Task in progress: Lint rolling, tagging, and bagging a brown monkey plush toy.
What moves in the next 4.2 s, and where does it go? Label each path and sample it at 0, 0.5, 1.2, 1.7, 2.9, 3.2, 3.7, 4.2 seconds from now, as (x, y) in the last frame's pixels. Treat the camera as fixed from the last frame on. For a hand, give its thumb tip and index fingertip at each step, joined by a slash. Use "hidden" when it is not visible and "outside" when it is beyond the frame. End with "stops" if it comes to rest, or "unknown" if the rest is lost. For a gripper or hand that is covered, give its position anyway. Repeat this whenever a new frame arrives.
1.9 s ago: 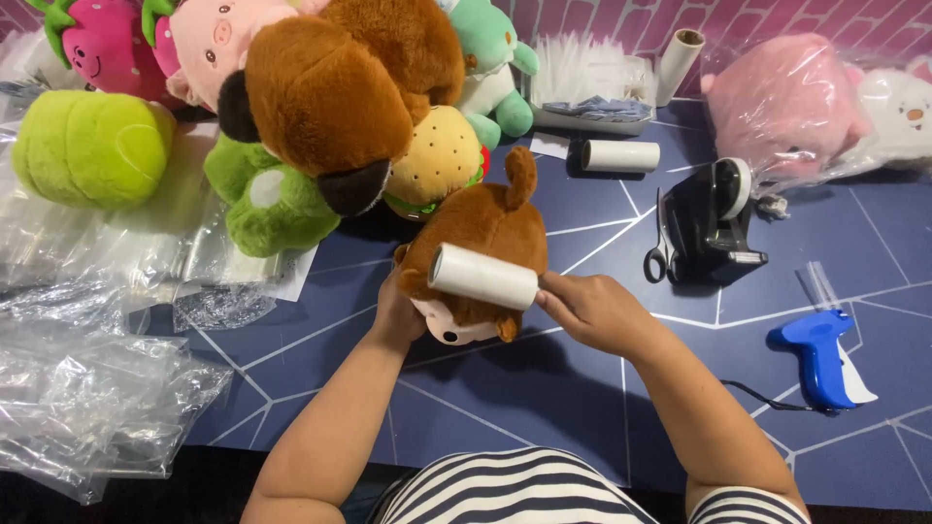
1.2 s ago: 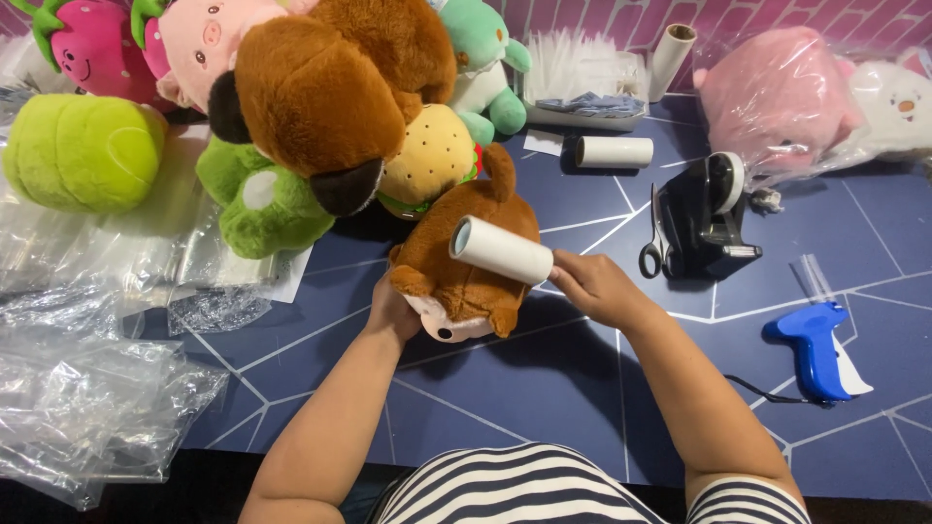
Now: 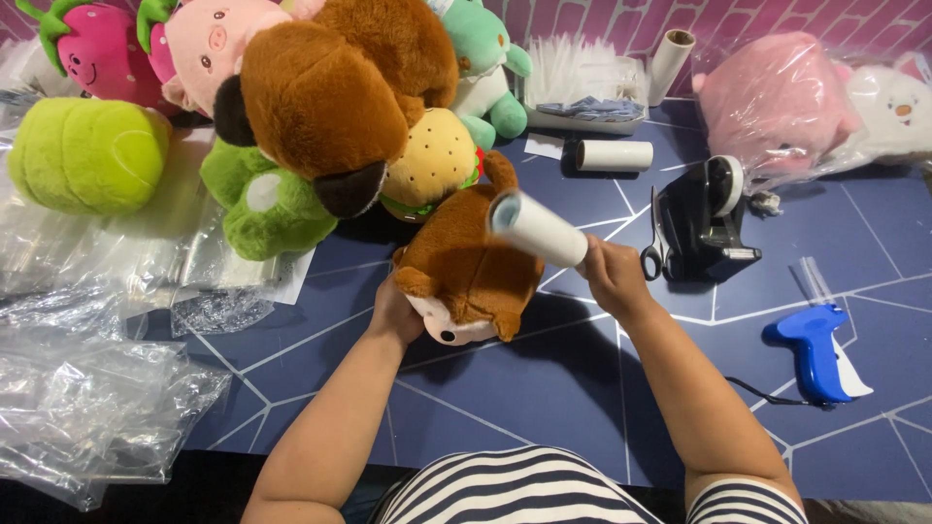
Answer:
brown monkey plush toy: (469, 262) (472, 264) (482, 266) (481, 267) (490, 268) (493, 268) (493, 271) (487, 266)
white lint roller with handle: (539, 230) (508, 296) (512, 259) (501, 292) (532, 223) (506, 299) (493, 295) (539, 217)
right hand: (592, 238)/(585, 269) (561, 267)/(582, 294) (572, 256)/(586, 287) (560, 276)/(566, 292) (583, 245)/(586, 275) (569, 287)/(578, 312) (553, 286)/(557, 306) (587, 238)/(583, 260)

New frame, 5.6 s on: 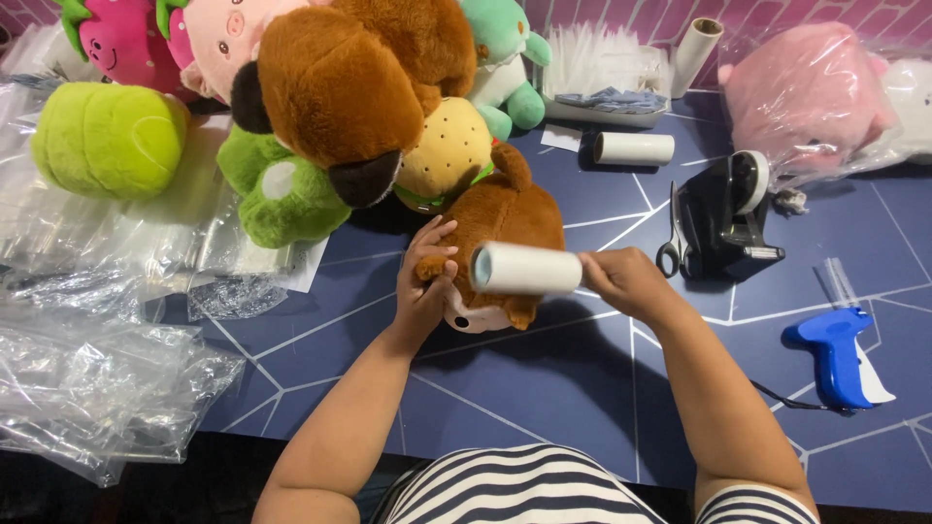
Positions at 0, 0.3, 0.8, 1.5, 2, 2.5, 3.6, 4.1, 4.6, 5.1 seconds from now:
brown monkey plush toy: (495, 253) (488, 254) (477, 245) (469, 243) (470, 244) (467, 242) (486, 255) (500, 261) (499, 259) (518, 264)
white lint roller with handle: (527, 269) (553, 210) (521, 271) (495, 300) (555, 203) (502, 304) (510, 267) (550, 207) (503, 313) (567, 203)
left hand: (454, 262)/(457, 254) (424, 252)/(440, 257) (388, 239)/(420, 240) (380, 246)/(408, 240) (382, 251)/(411, 240) (376, 256)/(406, 243) (408, 255)/(426, 263) (451, 279)/(451, 278) (445, 286)/(451, 274) (474, 288)/(467, 272)
right hand: (581, 260)/(586, 283) (599, 225)/(598, 263) (578, 258)/(583, 291) (551, 278)/(568, 305) (602, 229)/(587, 278) (555, 277)/(564, 298) (576, 269)/(583, 296) (607, 230)/(604, 243) (570, 296)/(574, 320) (626, 226)/(624, 243)

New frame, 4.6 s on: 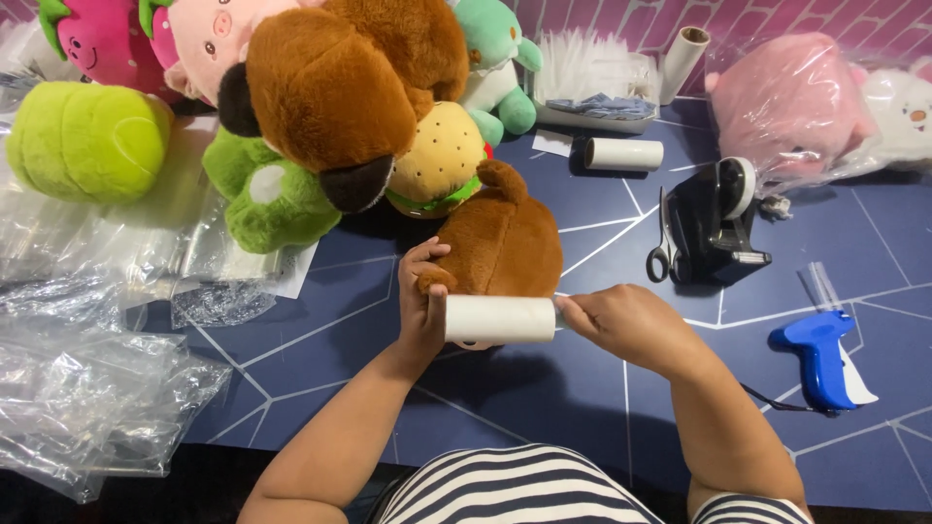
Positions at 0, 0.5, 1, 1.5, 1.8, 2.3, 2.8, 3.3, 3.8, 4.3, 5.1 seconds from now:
brown monkey plush toy: (495, 265) (515, 269) (516, 271) (522, 266) (525, 268) (497, 268) (510, 277) (514, 282) (516, 282) (515, 275) (497, 268)
white lint roller with handle: (499, 319) (562, 208) (540, 248) (558, 205) (555, 207) (514, 269) (532, 279) (547, 239) (542, 265) (513, 320) (506, 292)
left hand: (442, 292)/(446, 279) (471, 294)/(463, 278) (454, 290)/(464, 273) (462, 273)/(446, 237) (462, 266)/(455, 232) (432, 272)/(419, 225) (487, 321)/(437, 239) (509, 350)/(444, 244) (506, 353)/(442, 245) (502, 347)/(435, 240) (459, 294)/(432, 226)
right hand: (566, 302)/(570, 325) (622, 232)/(618, 249) (602, 258)/(600, 293) (609, 228)/(607, 269) (607, 230)/(608, 269) (579, 270)/(578, 290) (598, 285)/(606, 304) (607, 262)/(626, 290) (615, 276)/(622, 299) (580, 305)/(591, 323) (574, 285)/(574, 299)

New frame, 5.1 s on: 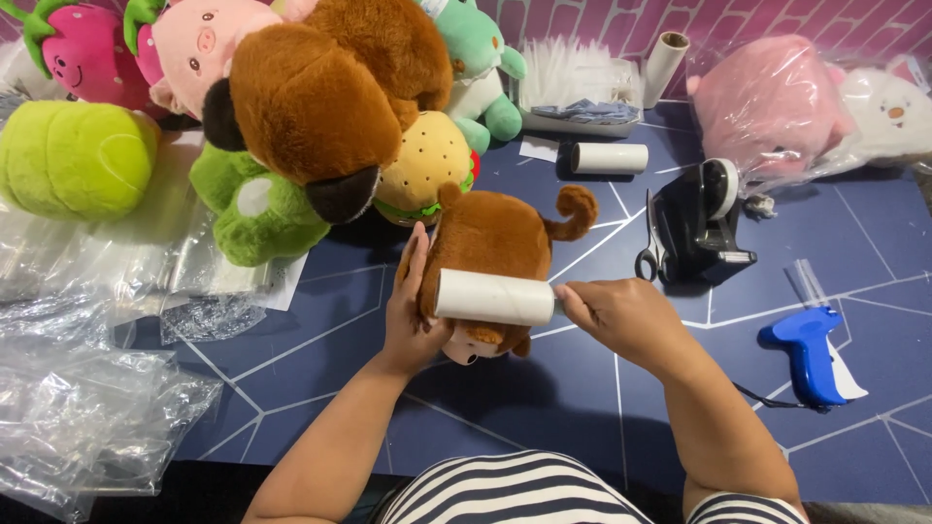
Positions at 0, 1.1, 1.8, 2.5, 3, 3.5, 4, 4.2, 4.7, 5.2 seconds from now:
white lint roller with handle: (495, 297) (552, 215) (541, 218) (546, 203) (499, 294) (492, 277) (530, 218) (517, 238) (527, 249) (501, 287)
left hand: (448, 301)/(418, 234) (431, 289)/(446, 242) (466, 307)/(458, 268) (443, 287)/(451, 288) (416, 285)/(436, 277) (407, 283)/(427, 275) (405, 284)/(426, 280) (406, 283)/(426, 280) (429, 306)/(440, 299) (441, 314)/(441, 305)
right hand: (561, 288)/(563, 302) (611, 238)/(611, 246) (596, 241)/(592, 258) (601, 234)/(599, 244) (565, 287)/(562, 293) (555, 284)/(548, 283) (583, 239)/(576, 261) (574, 255)/(570, 266) (591, 265)/(585, 270) (565, 290)/(562, 295)

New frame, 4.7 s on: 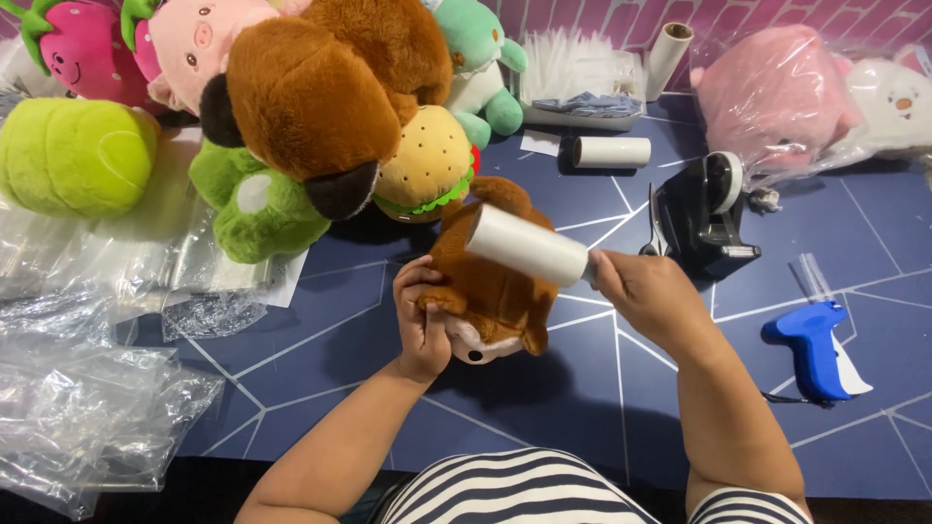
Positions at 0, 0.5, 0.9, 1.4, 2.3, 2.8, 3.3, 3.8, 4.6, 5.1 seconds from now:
brown monkey plush toy: (491, 279) (494, 280) (497, 283) (496, 281) (477, 269) (462, 268) (458, 257) (448, 252) (461, 260) (503, 292)
white lint roller with handle: (529, 245) (502, 283) (533, 216) (506, 292) (501, 305) (517, 237) (540, 195) (475, 283) (540, 252) (543, 217)
left hand: (430, 302)/(440, 296) (441, 310)/(442, 301) (450, 314)/(451, 303) (443, 309)/(447, 299) (388, 283)/(410, 285) (369, 266)/(394, 272) (367, 267)/(388, 253) (351, 279)/(359, 261) (366, 271)/(385, 258) (423, 291)/(444, 291)
right hand: (592, 261)/(587, 266) (566, 286)/(563, 291) (588, 239)/(583, 255) (573, 286)/(571, 308) (563, 289)/(558, 308) (574, 254)/(580, 291) (590, 225)/(579, 268) (532, 284)/(536, 321) (592, 258)/(586, 286) (600, 229)/(603, 240)

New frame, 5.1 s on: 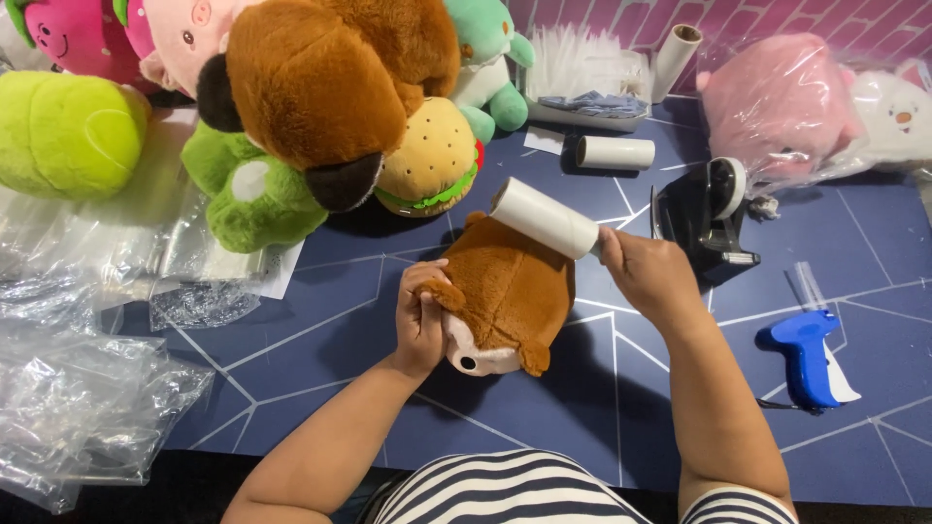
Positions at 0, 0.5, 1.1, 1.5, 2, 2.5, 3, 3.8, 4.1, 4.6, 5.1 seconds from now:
white lint roller with handle: (545, 218) (499, 329) (525, 245) (510, 318) (533, 237) (515, 316) (514, 261) (532, 227) (508, 274) (534, 225) (515, 267)
left hand: (422, 290)/(443, 291) (409, 294)/(434, 290) (427, 312)/(445, 303) (424, 313)/(446, 306) (442, 321)/(456, 311) (432, 317)/(452, 308) (427, 314)/(449, 307) (422, 308)/(448, 307) (416, 301)/(441, 299) stops
right hand: (602, 232)/(603, 243) (567, 313)/(568, 315) (584, 260)/(581, 269) (580, 300)/(574, 314) (593, 256)/(591, 270) (576, 296)/(589, 331) (577, 271)/(580, 299) (586, 248)/(591, 289) (569, 275)/(581, 315) (592, 248)/(593, 287) (578, 267)/(577, 299)

